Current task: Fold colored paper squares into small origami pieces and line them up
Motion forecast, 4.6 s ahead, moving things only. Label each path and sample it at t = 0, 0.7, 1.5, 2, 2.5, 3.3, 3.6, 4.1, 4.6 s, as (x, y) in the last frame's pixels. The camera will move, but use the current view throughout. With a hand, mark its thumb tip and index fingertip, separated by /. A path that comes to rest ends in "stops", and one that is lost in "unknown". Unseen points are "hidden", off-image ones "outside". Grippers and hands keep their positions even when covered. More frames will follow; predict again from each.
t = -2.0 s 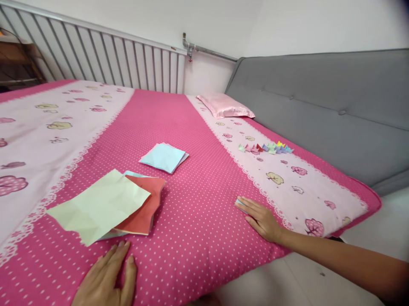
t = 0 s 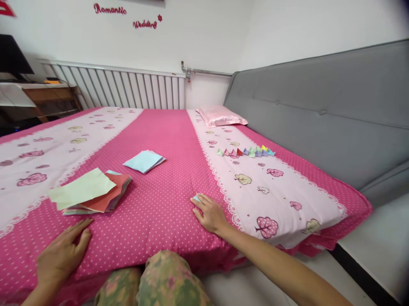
small light blue folded paper: (196, 199) (196, 202) (189, 160) (193, 171) (194, 175) (196, 171) stops
left hand: (88, 229)/(88, 220) (86, 233)/(87, 221) (174, 156)/(186, 162) (191, 163)/(195, 166) (193, 165)/(196, 168) (191, 166)/(198, 165) (197, 168)/(200, 163) (198, 164)/(202, 163) (197, 163)/(202, 166)
right hand: (194, 210)/(191, 199) (196, 211)/(192, 197) (196, 163)/(188, 159) (198, 172)/(188, 168) (197, 178)/(192, 169) (198, 170)/(194, 167) (199, 168)/(196, 166) (199, 166)/(197, 167) (198, 165)/(200, 163)

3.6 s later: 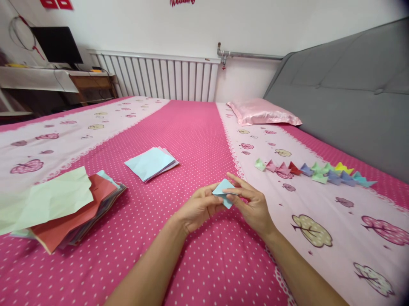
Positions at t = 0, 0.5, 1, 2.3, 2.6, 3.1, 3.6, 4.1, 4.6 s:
small light blue folded paper: (224, 192) (226, 194) (226, 195) (227, 206) (225, 186) (229, 191) (228, 188) (230, 187) (226, 190)
left hand: (227, 198)/(233, 188) (230, 192)/(237, 187) (228, 189)/(236, 193) (236, 205)/(232, 203) (232, 195)/(229, 191) (229, 195)/(229, 197) (228, 190)/(228, 191) (228, 190)/(224, 177) (230, 191)/(229, 183)
right hand: (228, 196)/(224, 189) (229, 192)/(225, 191) (229, 190)/(231, 184) (234, 198)/(228, 191) (233, 192)/(228, 188) (232, 192)/(228, 190) (234, 189)/(226, 188) (234, 189)/(234, 180) (233, 191)/(225, 177)

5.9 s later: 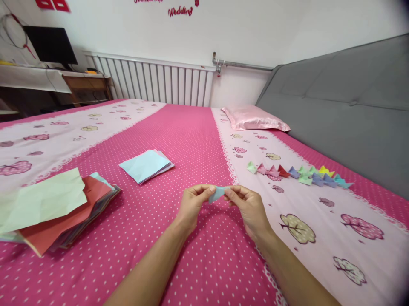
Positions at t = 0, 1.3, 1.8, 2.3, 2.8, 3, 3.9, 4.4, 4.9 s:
small light blue folded paper: (217, 194) (219, 196) (217, 194) (217, 194) (224, 200) (229, 198) (216, 191) (222, 198) (225, 200)
left hand: (215, 187)/(217, 193) (217, 189)/(218, 194) (213, 187)/(215, 189) (214, 188)/(217, 189) (225, 193)/(230, 195) (229, 200)/(234, 188) (227, 197)/(225, 192) (232, 203)/(226, 207) (234, 206)/(226, 209)
right hand: (226, 190)/(224, 191) (225, 190)/(222, 193) (221, 196)/(219, 185) (221, 196)/(217, 184) (225, 199)/(218, 192) (230, 196)/(223, 190) (225, 194)/(217, 186) (225, 192)/(225, 197) (226, 191)/(230, 200)

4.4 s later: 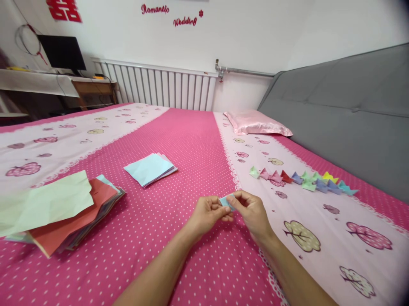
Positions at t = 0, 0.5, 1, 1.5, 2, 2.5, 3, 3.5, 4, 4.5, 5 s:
small light blue folded paper: (226, 202) (229, 205) (227, 204) (227, 204) (227, 204) (227, 204) (227, 204) (224, 199) (223, 197) (219, 197) (220, 201)
left hand: (236, 208)/(230, 211) (238, 211)/(230, 213) (236, 208)/(228, 212) (236, 208)/(229, 212) (236, 209)/(230, 212) (237, 208)/(230, 213) (237, 208)/(229, 212) (234, 205)/(227, 208) (231, 203)/(227, 201) (224, 199)/(226, 196) (223, 203)/(230, 201)

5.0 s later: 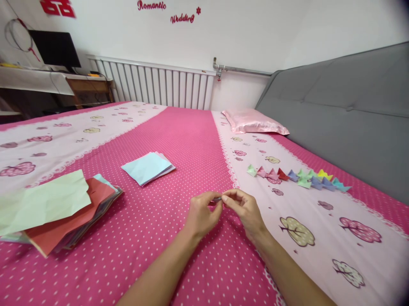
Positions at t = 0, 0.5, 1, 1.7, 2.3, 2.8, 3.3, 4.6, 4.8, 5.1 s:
small light blue folded paper: (217, 199) (219, 199) (222, 200) (220, 202) (219, 203) (221, 202) (223, 202) (222, 209) stops
left hand: (221, 201)/(227, 199) (221, 202)/(228, 201) (222, 203)/(230, 201) (218, 201)/(222, 201) (217, 204)/(222, 202) (217, 202)/(226, 197) (224, 199)/(223, 190) (223, 208)/(218, 196) (223, 206)/(220, 197) (222, 204)/(222, 200)
right hand: (224, 196)/(224, 197) (224, 197)/(223, 197) (224, 199)/(223, 198) (227, 198)/(225, 198) (227, 203)/(220, 197) (224, 204)/(219, 196) (225, 200)/(223, 194) (224, 199)/(222, 204) stops

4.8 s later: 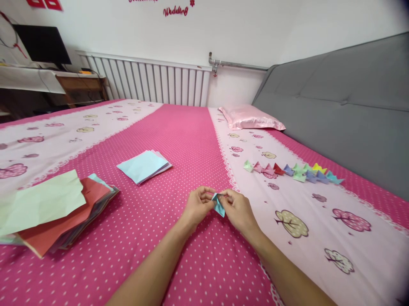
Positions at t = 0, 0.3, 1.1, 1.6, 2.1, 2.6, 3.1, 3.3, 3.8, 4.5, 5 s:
small light blue folded paper: (219, 204) (217, 205) (214, 199) (216, 203) (217, 204) (210, 195) (217, 196) (219, 197) (217, 200) (215, 203) (210, 201)
left hand: (219, 202)/(216, 194) (217, 200)/(218, 196) (214, 195)/(212, 190) (217, 201)/(215, 192) (216, 203)/(215, 194) (207, 198)/(209, 188) (217, 200)/(219, 188) (218, 199)/(223, 189) (214, 195)/(219, 196) (208, 200)/(215, 204) (204, 183)/(216, 191)
right hand: (219, 196)/(217, 201) (219, 196)/(217, 201) (215, 197)/(216, 191) (215, 199)/(218, 191) (217, 198)/(219, 189) (217, 199)/(216, 198) (223, 199)/(218, 195) (223, 198)/(218, 195) (219, 201)/(215, 199) (218, 205)/(213, 205) (218, 199)/(212, 198)

